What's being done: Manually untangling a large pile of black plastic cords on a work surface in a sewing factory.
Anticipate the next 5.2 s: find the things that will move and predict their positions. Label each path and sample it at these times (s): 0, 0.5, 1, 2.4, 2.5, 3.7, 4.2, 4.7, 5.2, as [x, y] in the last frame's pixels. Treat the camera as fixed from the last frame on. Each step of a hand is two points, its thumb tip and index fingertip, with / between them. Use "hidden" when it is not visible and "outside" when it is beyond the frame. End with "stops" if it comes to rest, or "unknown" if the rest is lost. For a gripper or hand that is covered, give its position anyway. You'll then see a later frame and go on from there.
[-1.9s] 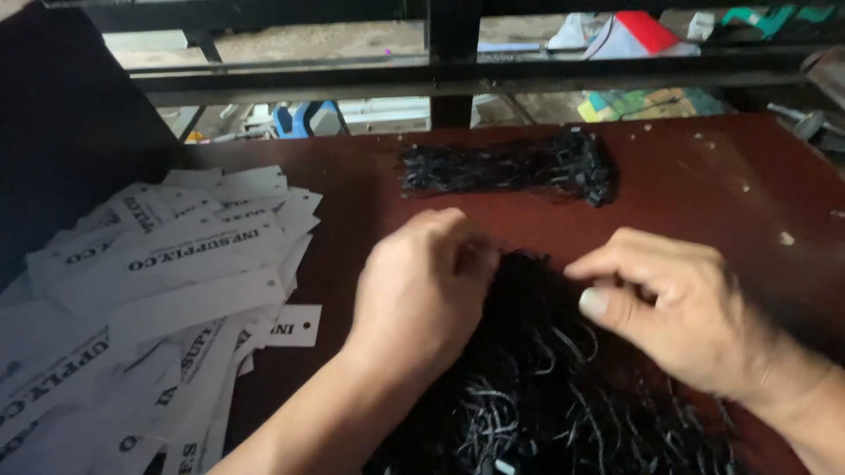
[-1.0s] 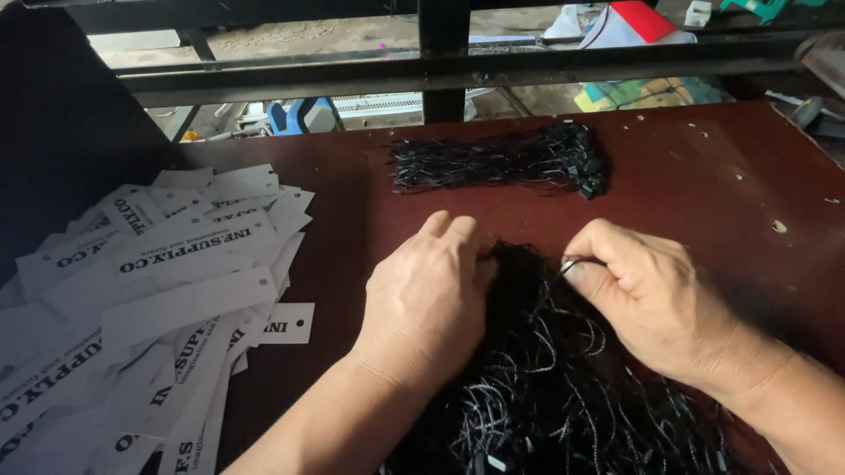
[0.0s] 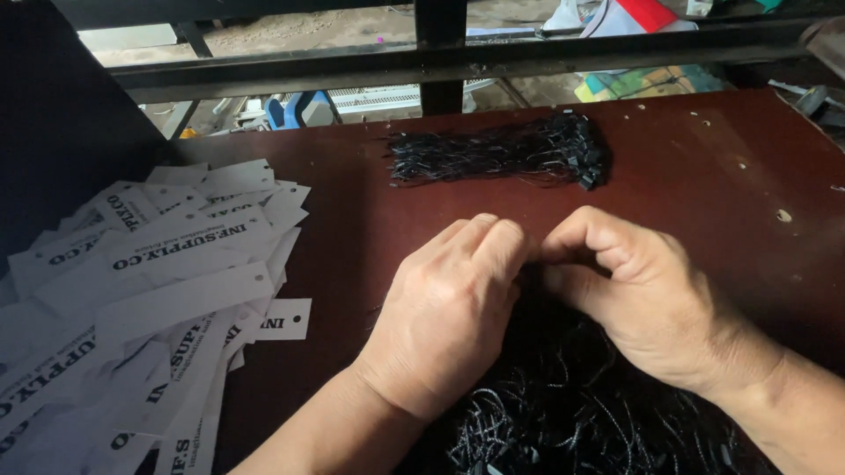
tangled pile of black cords: [548, 376] [533, 382] [533, 382] [533, 382] [533, 382] [533, 382] [533, 380] [530, 375] [546, 379]
black plastic cord: hidden [578, 199] [583, 215] [497, 193] [498, 190] hidden hidden hidden hidden
left hand: [507, 272]/[508, 272] [572, 208]/[544, 140] [491, 244]/[489, 252] [391, 196]/[387, 211] [389, 192]/[388, 208] [463, 259]/[453, 251] [472, 279]/[465, 253] [464, 276]/[459, 255] [478, 241]/[440, 264]
right hand: [541, 275]/[536, 266] [577, 203]/[570, 183] [683, 165]/[674, 172] [606, 185]/[603, 190] [606, 176]/[599, 187] [553, 268]/[562, 281] [557, 291]/[543, 294] [577, 295]/[573, 298] [647, 223]/[626, 220]

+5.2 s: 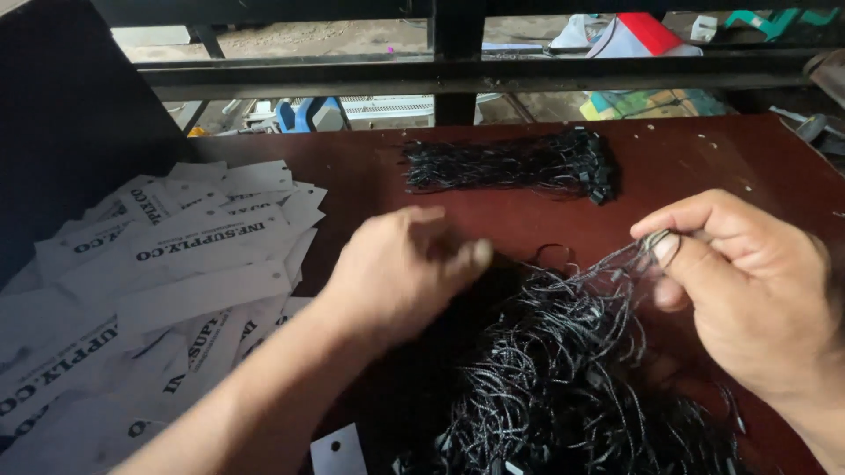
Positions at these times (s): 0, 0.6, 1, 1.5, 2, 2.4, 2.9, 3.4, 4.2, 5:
black plastic cord: [621, 260] [613, 261] [626, 277] [627, 267] [635, 250] [624, 253] [613, 255] [603, 257] [646, 239] [528, 215]
left hand: [495, 247]/[455, 268] [562, 266]/[532, 289] [498, 260]/[519, 266] [617, 268]/[566, 304] [638, 294]/[599, 221] [642, 278]/[590, 281] [614, 261]/[591, 274] [578, 251]/[570, 276] [660, 287]/[642, 298] [412, 221]/[399, 241]
right hand: [658, 237]/[638, 233] [642, 257]/[630, 263] [649, 272]/[626, 264] [650, 266]/[644, 263] [655, 240]/[649, 214] [627, 227]/[624, 247] [620, 233]/[618, 273] [623, 240]/[618, 222] [667, 191]/[654, 184] [656, 214]/[649, 219]

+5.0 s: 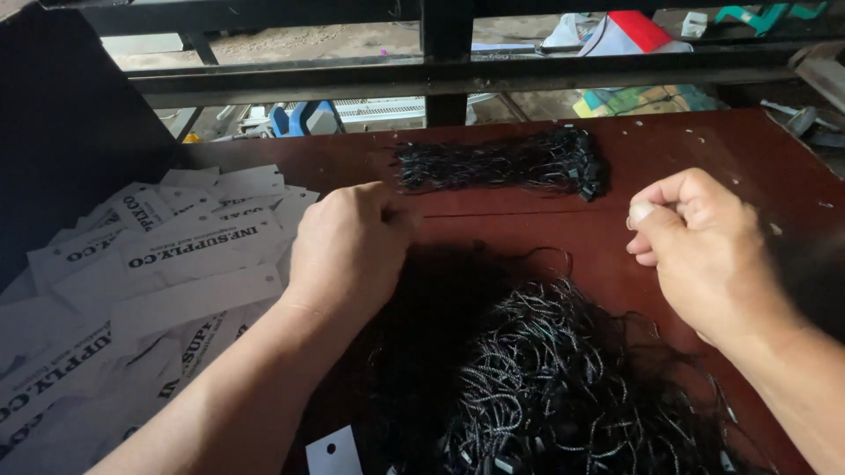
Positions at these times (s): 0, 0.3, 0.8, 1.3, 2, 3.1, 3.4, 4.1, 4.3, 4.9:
tangled pile of black cords: [554, 389] [554, 389] [554, 389] [554, 389] [554, 389] [540, 374] [548, 374] [543, 369] [544, 371] [542, 376]
black plastic cord: [518, 214] [513, 184] [501, 170] hidden hidden hidden hidden hidden hidden hidden
left hand: [402, 222]/[390, 242] [405, 188]/[400, 196] [409, 175]/[409, 170] [460, 202]/[436, 224] [463, 233]/[429, 247] [459, 235]/[430, 247] [461, 224]/[442, 241] [465, 276]/[463, 274] [451, 291]/[464, 284] [476, 279]/[483, 284]
right hand: [644, 209]/[638, 215] [628, 179]/[622, 187] [600, 165]/[590, 164] [582, 217]/[563, 208] [578, 290]/[559, 275] [591, 263]/[573, 245] [577, 267]/[577, 270] [577, 268]/[566, 262] stops

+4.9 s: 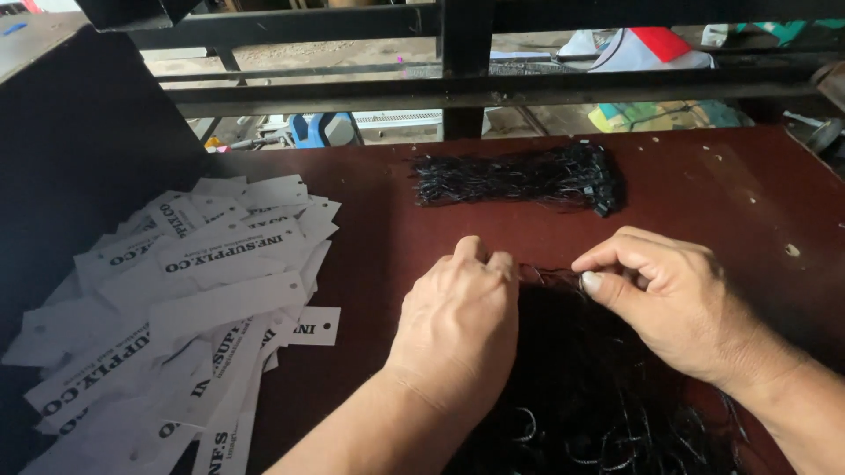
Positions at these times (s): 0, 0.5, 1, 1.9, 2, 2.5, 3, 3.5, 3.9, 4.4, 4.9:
tangled pile of black cords: [554, 388] [555, 364] [556, 381] [557, 382] [549, 379] [559, 383] [560, 375] [555, 373] [557, 380] [558, 385] [564, 387]
black plastic cord: hidden hidden hidden hidden hidden hidden hidden [557, 255] [560, 266] [560, 262] [581, 245]
left hand: [491, 291]/[497, 295] [507, 278]/[494, 280] [525, 278]/[510, 281] [532, 278]/[537, 271] [536, 288]/[541, 281] [544, 286]/[541, 291] [531, 272]/[528, 285] [544, 258]/[529, 253] [546, 284]/[544, 269] [550, 303]/[575, 233] [499, 258]/[521, 261]
right hand: [587, 281]/[577, 275] [583, 284]/[575, 277] [551, 249]/[531, 235] [555, 265]/[553, 281] [567, 268]/[560, 278] [589, 253]/[574, 271] [593, 259]/[577, 264] [562, 288]/[556, 277] [577, 294]/[585, 303] [575, 280]/[575, 275] [626, 217]/[613, 200]

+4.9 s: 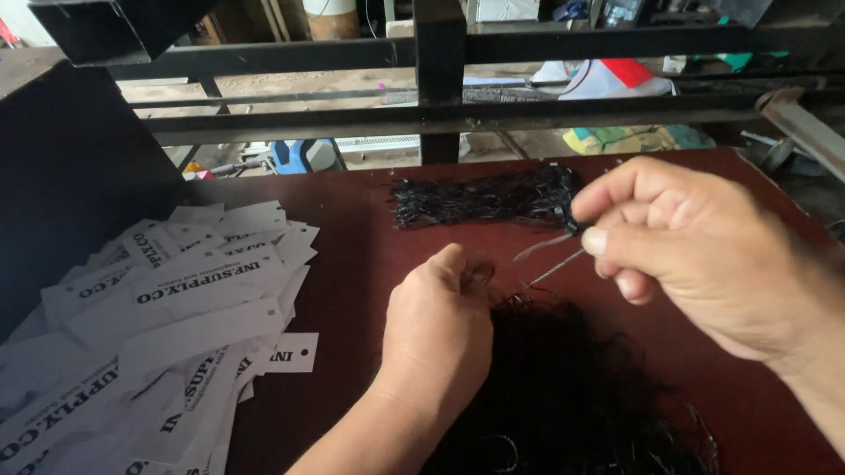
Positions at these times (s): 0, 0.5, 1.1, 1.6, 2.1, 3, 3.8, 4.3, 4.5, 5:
black plastic cord: [549, 267] [564, 268] [574, 271] [509, 236] [499, 206] hidden hidden hidden hidden hidden
left hand: [471, 281]/[493, 283] [551, 294]/[550, 301] [521, 292]/[506, 314] [405, 243]/[400, 258] [408, 213]/[407, 221] [454, 288]/[445, 291] [478, 266]/[470, 289] [516, 272]/[516, 288] [498, 270]/[513, 250] [545, 296]/[549, 302]
right hand: [588, 239]/[576, 223] [597, 243]/[581, 232] [636, 241]/[628, 241] [615, 232]/[610, 240] [594, 196]/[587, 204] [556, 290]/[567, 300] [573, 270]/[564, 264] [532, 291]/[533, 268] [527, 308]/[522, 288] [564, 244]/[559, 258]

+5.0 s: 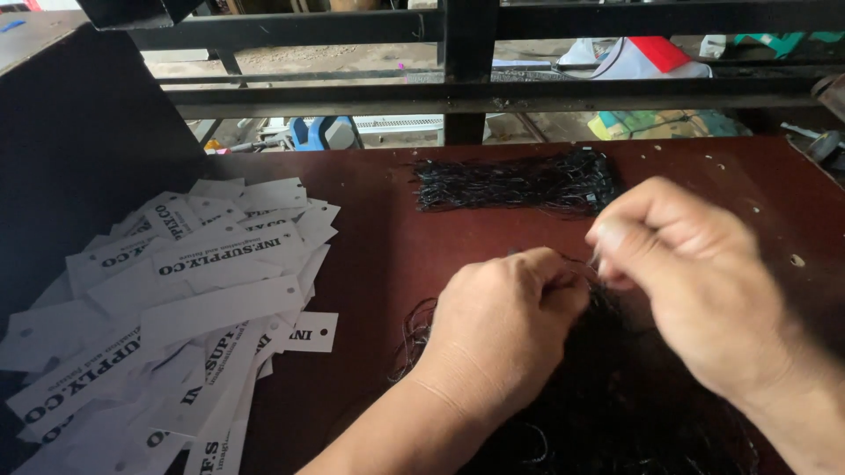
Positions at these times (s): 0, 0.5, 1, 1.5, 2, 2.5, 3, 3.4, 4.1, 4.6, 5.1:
tangled pile of black cords: [557, 388] [560, 394] [564, 395] [563, 393] [562, 390] [566, 390] [564, 387] [566, 387] [569, 405] stops
black plastic cord: hidden hidden hidden hidden hidden hidden [567, 240] [576, 243] [588, 241] [585, 223] [577, 241]
left hand: [578, 287]/[580, 293] [516, 303]/[508, 290] [535, 272]/[530, 280] [533, 284]/[539, 286] [505, 292]/[528, 278] [580, 314]/[561, 217] [530, 240]/[521, 243] [537, 225]/[549, 173] [486, 272]/[487, 286] [564, 227]/[588, 226] [492, 247]/[512, 250]
right hand: [600, 232]/[594, 246] [583, 300]/[562, 276] [557, 283]/[530, 257] [552, 281]/[554, 290] [602, 263]/[609, 250] [582, 272]/[602, 280] [600, 247]/[599, 242] [582, 255]/[594, 238] [665, 220]/[638, 222] [566, 260]/[572, 278] [640, 216]/[614, 216]

